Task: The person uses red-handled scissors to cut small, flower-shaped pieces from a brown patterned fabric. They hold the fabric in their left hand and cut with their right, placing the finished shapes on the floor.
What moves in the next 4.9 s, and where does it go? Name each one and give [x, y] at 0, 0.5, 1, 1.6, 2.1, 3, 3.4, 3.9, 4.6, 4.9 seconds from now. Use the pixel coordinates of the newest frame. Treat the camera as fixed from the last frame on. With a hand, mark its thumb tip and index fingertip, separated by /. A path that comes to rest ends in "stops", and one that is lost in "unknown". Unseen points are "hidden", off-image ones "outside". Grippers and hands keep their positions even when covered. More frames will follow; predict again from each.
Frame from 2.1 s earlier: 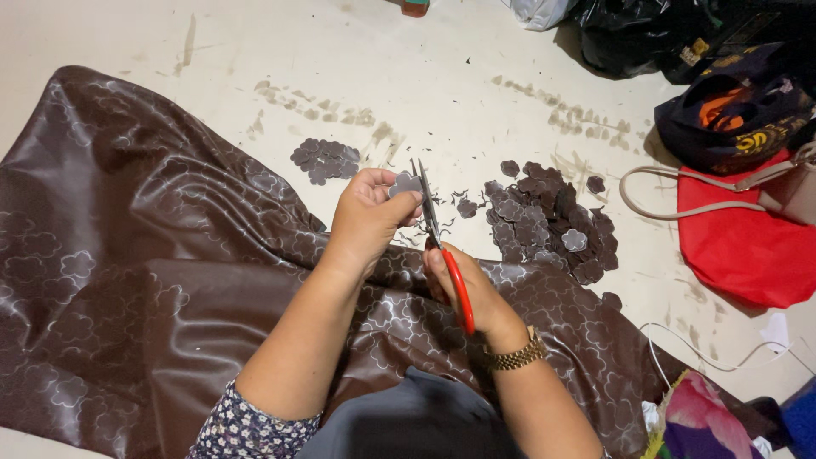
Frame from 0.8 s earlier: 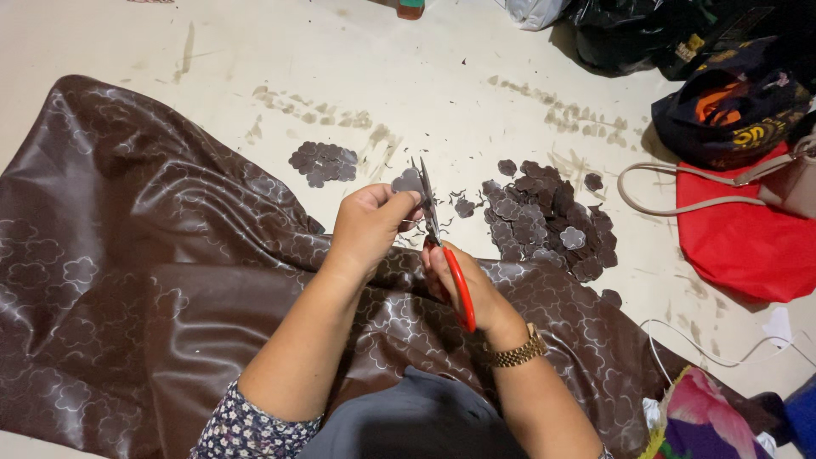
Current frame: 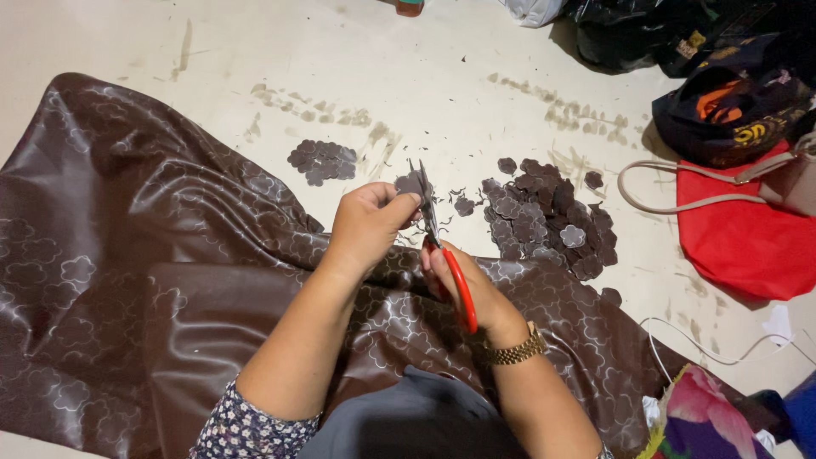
left hand: [415, 198]/[411, 212] [413, 198]/[413, 209] [417, 199]/[415, 213] [417, 198]/[418, 200] stops
right hand: [433, 251]/[428, 270] [434, 250]/[426, 273] [434, 253]/[426, 271] [432, 253]/[427, 269] [437, 250]/[428, 268] [431, 257]/[422, 267] [440, 256]/[425, 267] [447, 257]/[416, 267] [448, 262]/[415, 266] [442, 256]/[423, 269]

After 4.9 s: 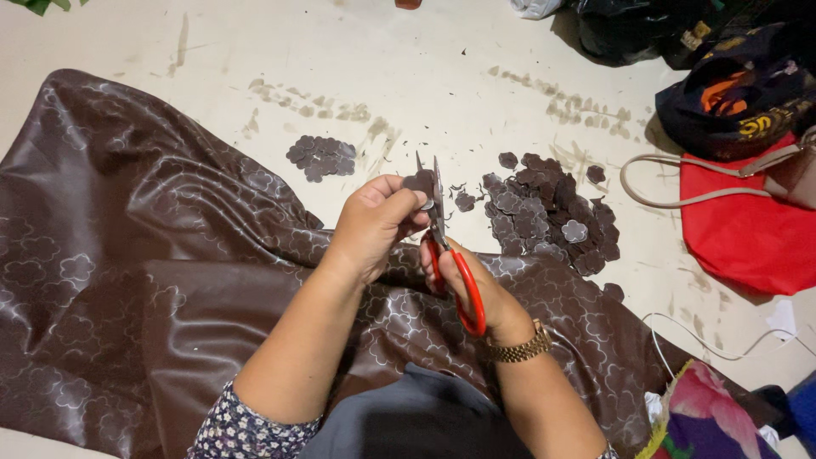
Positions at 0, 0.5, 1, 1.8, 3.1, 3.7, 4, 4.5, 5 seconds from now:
small brown fabric flower: [420, 186] [418, 187] [418, 188] [416, 190] [418, 191] [421, 194] [430, 203] [429, 201] [420, 200]
left hand: [419, 195]/[417, 194] [419, 191]/[416, 188] [420, 191]/[415, 190] [421, 196]/[424, 195] [422, 197]/[422, 197] [426, 197]/[429, 197] [433, 201]/[431, 209] [430, 200]/[425, 209] [421, 199]/[422, 204]
right hand: [443, 253]/[424, 265] [441, 260]/[420, 266] [446, 253]/[425, 268] [445, 253]/[426, 269] [424, 261]/[431, 244] [447, 258]/[419, 260] [453, 255]/[421, 257] [452, 248]/[429, 264] [442, 246]/[431, 268]

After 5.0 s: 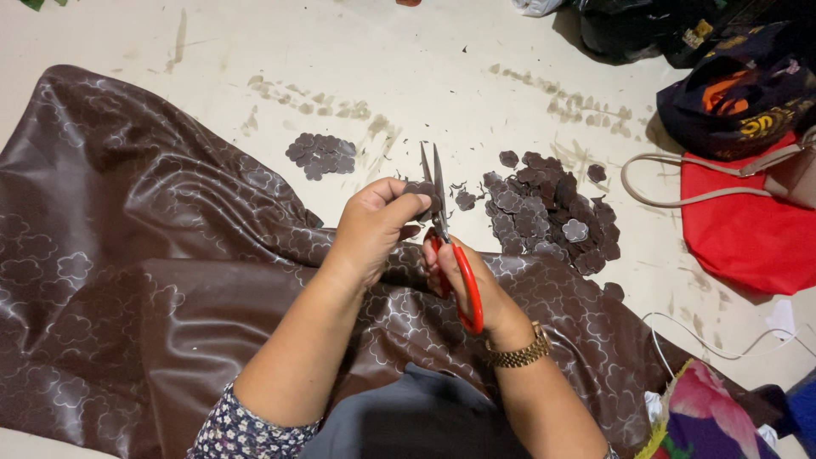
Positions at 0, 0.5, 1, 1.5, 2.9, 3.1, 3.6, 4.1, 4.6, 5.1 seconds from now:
small brown fabric flower: [421, 199] [414, 194] [410, 197] [411, 197] [401, 192] [399, 192] [397, 190] [407, 175] stops

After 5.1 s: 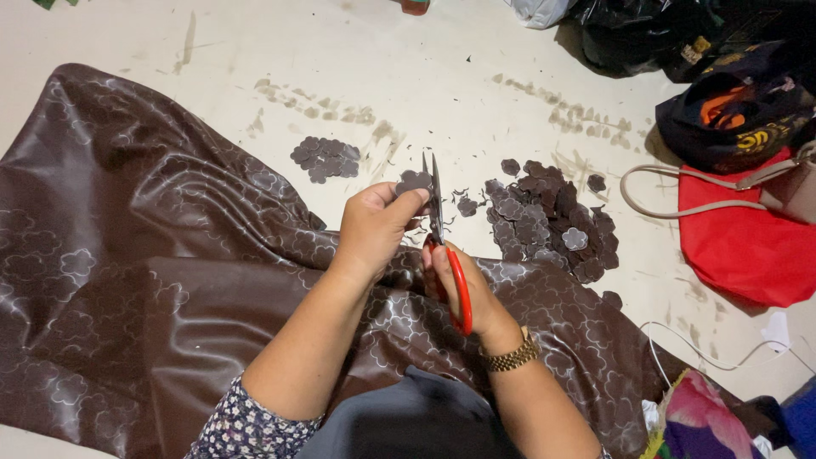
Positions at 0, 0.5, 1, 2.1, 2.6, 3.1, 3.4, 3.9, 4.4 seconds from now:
left hand: [423, 193]/[427, 199] [417, 188]/[422, 197] [422, 196]/[426, 204] [419, 197]/[417, 208] [415, 196]/[414, 205] [418, 201]/[415, 211] [416, 198]/[417, 204] [419, 198]/[421, 199] [424, 199]/[425, 197]

